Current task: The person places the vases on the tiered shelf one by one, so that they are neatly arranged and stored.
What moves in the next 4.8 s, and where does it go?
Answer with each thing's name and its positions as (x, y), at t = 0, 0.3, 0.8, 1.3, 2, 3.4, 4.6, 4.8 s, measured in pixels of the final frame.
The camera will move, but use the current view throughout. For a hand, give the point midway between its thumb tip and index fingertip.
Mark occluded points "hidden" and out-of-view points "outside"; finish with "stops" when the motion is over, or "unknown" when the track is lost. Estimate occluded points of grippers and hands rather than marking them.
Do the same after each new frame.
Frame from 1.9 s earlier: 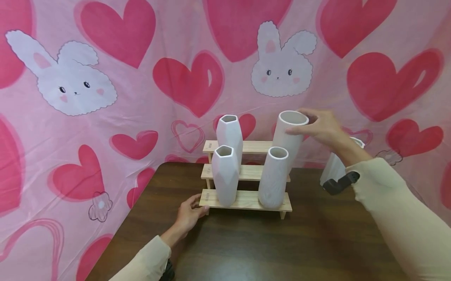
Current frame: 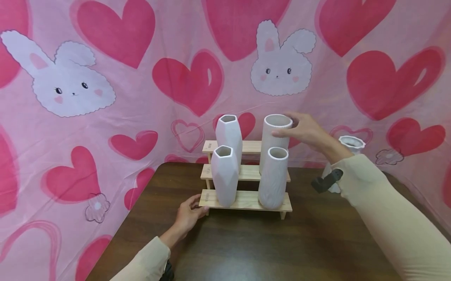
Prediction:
white ribbed vase with scalloped rim: (340, 163) (340, 163) (340, 163) (340, 163) (339, 161) hidden (305, 113) (297, 112)
right hand: (276, 124) (288, 120) (315, 123) (345, 128) (348, 143) unknown

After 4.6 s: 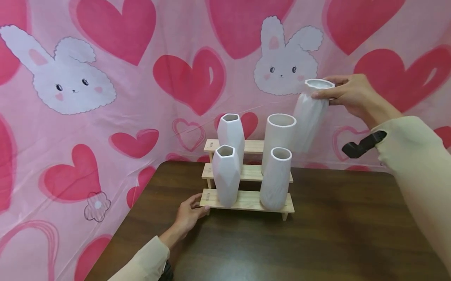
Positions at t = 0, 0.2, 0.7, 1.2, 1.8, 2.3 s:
white ribbed vase with scalloped rim: (309, 116) (302, 114) (288, 110) (282, 110) (276, 112) (278, 110)
right hand: (317, 84) (309, 83) (292, 87) (285, 88) (279, 89) (278, 88)

